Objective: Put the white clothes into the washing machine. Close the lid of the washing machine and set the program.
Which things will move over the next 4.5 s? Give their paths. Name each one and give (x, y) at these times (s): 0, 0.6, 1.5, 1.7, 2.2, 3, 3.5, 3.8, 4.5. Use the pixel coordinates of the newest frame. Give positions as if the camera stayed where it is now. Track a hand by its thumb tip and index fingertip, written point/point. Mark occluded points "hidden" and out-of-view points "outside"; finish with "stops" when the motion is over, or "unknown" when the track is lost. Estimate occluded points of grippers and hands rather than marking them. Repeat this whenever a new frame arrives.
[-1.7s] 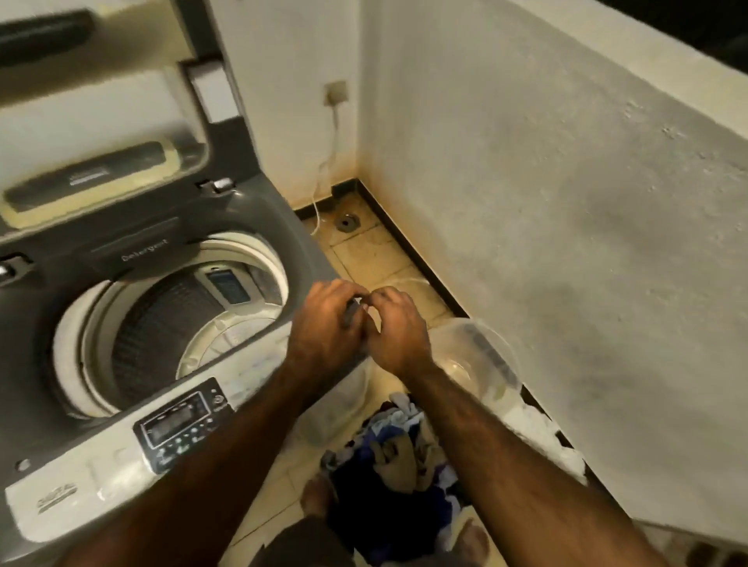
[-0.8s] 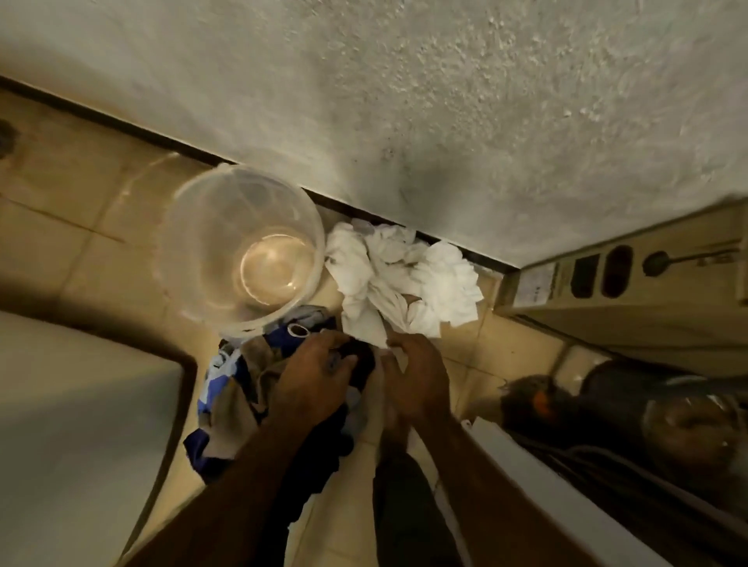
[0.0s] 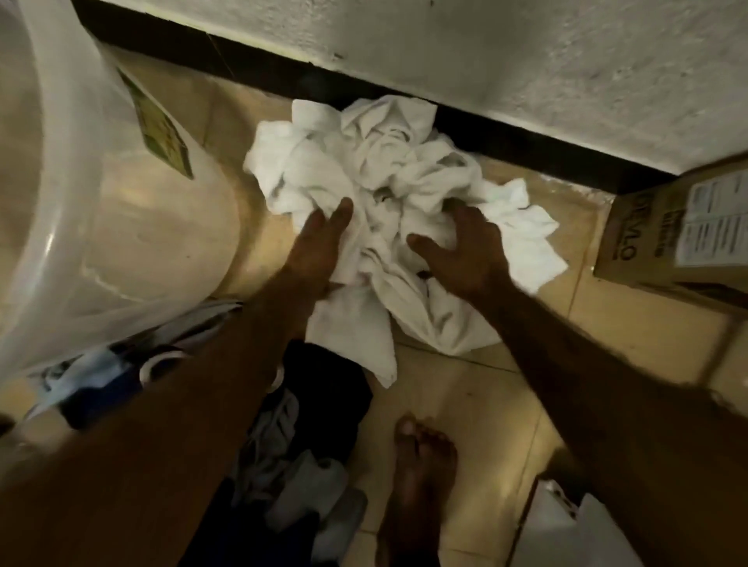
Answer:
bundle of white clothes: (395, 222) (411, 238) (501, 251) hidden hidden hidden hidden hidden hidden
left hand: (354, 204)/(345, 206) (405, 164)/(356, 147) unknown
right hand: (409, 235)/(439, 204) (473, 242)/(504, 255) unknown

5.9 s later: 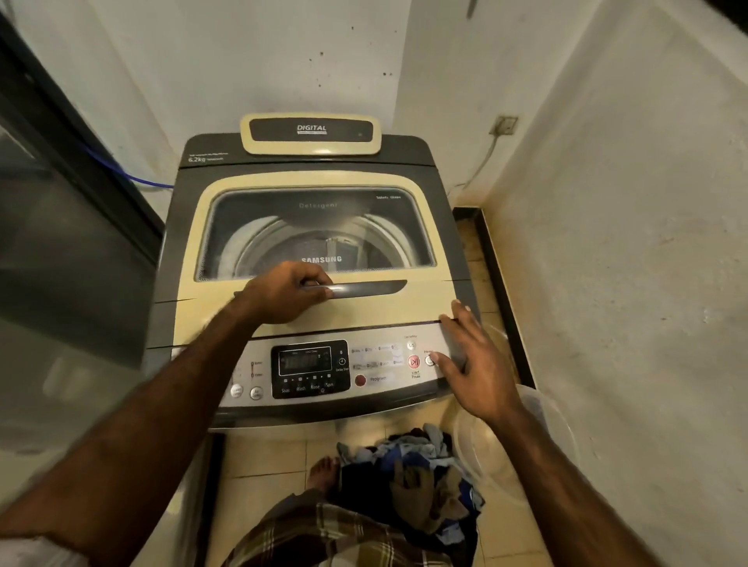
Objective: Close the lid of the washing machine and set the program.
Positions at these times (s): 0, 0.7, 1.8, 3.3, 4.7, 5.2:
right hand: (437, 351)/(446, 313) (442, 394)/(430, 358) (425, 395)/(411, 354) (380, 398)/(358, 372) (379, 405)/(361, 370) (378, 399)/(361, 369)

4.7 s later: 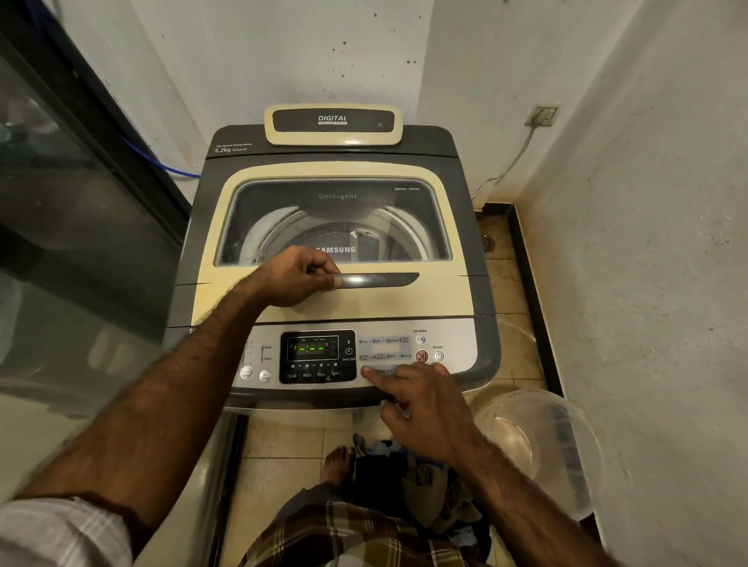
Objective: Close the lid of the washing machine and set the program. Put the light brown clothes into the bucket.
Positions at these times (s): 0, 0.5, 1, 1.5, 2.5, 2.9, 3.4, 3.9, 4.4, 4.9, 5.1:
left hand: (338, 281)/(337, 284) (338, 281)/(337, 283) (338, 281)/(338, 284) (339, 281)/(339, 284) (337, 282)/(338, 284) (339, 281)/(339, 284) (339, 281)/(344, 280) (436, 331)/(440, 326) (473, 552)/(469, 537) (437, 509)/(433, 474) (433, 497)/(429, 473)
right hand: (381, 398)/(366, 361) (381, 391)/(367, 360) (376, 386)/(366, 360) (380, 394)/(366, 361) (448, 379)/(444, 355) (431, 382)/(439, 379) (444, 416)/(453, 367) (482, 477)/(488, 446) outside/(506, 566) (458, 518)/(478, 512) (432, 506)/(469, 494)

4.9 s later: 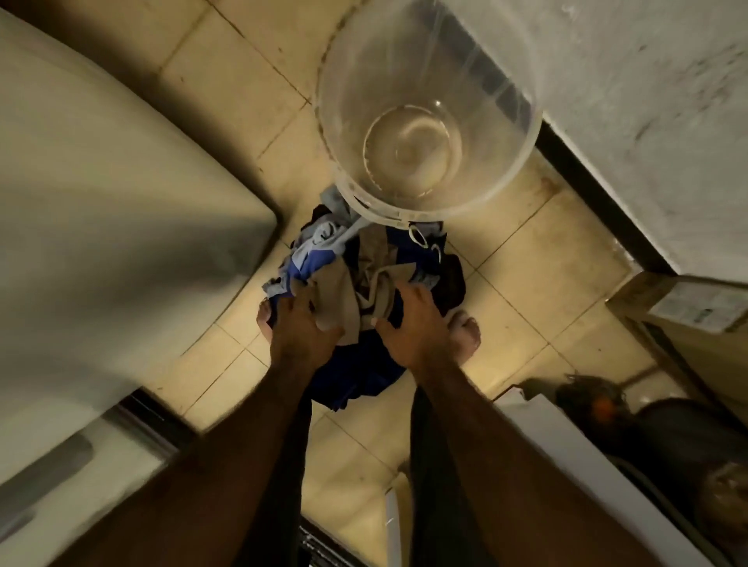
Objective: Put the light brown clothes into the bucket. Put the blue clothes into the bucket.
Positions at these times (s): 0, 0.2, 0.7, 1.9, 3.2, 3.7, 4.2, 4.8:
light brown garment: (356, 286) (355, 287) (375, 305) (424, 121) stops
navy blue garment: (360, 365) (360, 365) (360, 365) (375, 319) (393, 294) (423, 234) (411, 263) (392, 271)
left hand: (344, 326)/(315, 288) (340, 308)/(321, 283) (350, 258)/(337, 261) (372, 284)/(361, 278) (405, 289)/(411, 280) (423, 273)/(428, 249) (425, 245)/(429, 237) (422, 183)/(420, 194)
right hand: (369, 318)/(393, 280) (339, 324)/(381, 261) (375, 288)/(379, 290) (387, 269)/(385, 280) (412, 248)/(403, 239) (462, 185)/(463, 147) (454, 196)/(460, 195) (413, 228)/(403, 224)

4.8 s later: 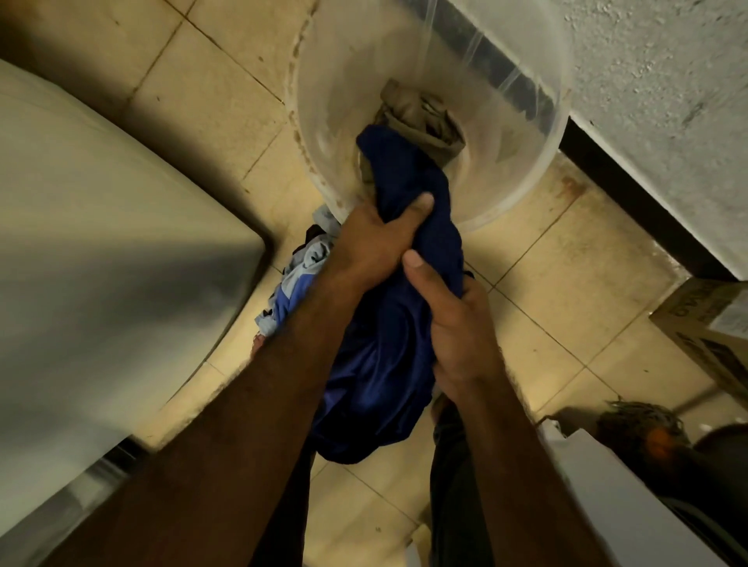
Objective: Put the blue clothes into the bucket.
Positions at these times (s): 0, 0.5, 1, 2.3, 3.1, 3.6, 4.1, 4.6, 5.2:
navy blue garment: (392, 304) (397, 317) (399, 308) (444, 257) (437, 248) (432, 240) (423, 250) (428, 228) (433, 231)
left hand: (422, 192)/(422, 206) (417, 258)/(422, 250) (423, 188)/(443, 212) (436, 298)/(452, 297) (434, 138)/(446, 184) (458, 292)/(466, 268) (444, 194)/(437, 195) (443, 275)/(447, 260) (434, 198)/(444, 214)
right hand: (413, 252)/(401, 247) (437, 167)/(404, 198) (413, 246)/(413, 234) (427, 181)/(421, 199) (424, 270)/(412, 260) (442, 153)/(409, 176) (417, 276)/(411, 262) (440, 150)/(425, 177) (420, 264)/(408, 257)

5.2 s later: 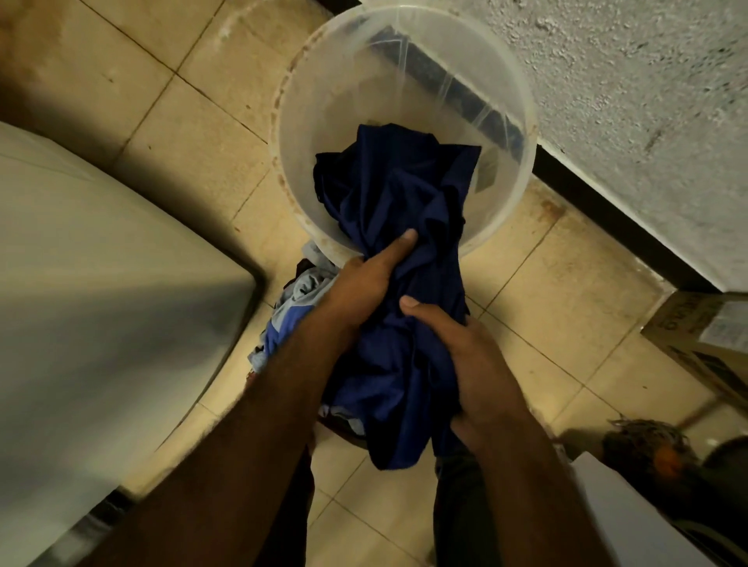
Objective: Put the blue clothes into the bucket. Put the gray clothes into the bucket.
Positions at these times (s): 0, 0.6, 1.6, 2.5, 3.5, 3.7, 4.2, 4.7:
navy blue garment: (403, 275) (389, 253) (383, 188) (339, 153) stops
gray and blue color-block garment: (292, 318) (292, 318) (292, 318) (318, 335) (323, 306) (306, 271) (365, 266) (371, 240)
left hand: (412, 233)/(425, 247) (415, 319)/(423, 323) (369, 304)/(395, 325) (336, 326)/(328, 324) (331, 324)/(365, 340) (374, 323)/(403, 327) (401, 232)/(418, 248) (391, 326)/(405, 319)
right hand: (402, 299)/(392, 291) (404, 200)/(397, 217) (403, 189)/(420, 191) (372, 330)/(381, 340) (370, 306)/(368, 252) (415, 153)/(431, 154) (411, 314)/(403, 305) (415, 160)/(392, 164)

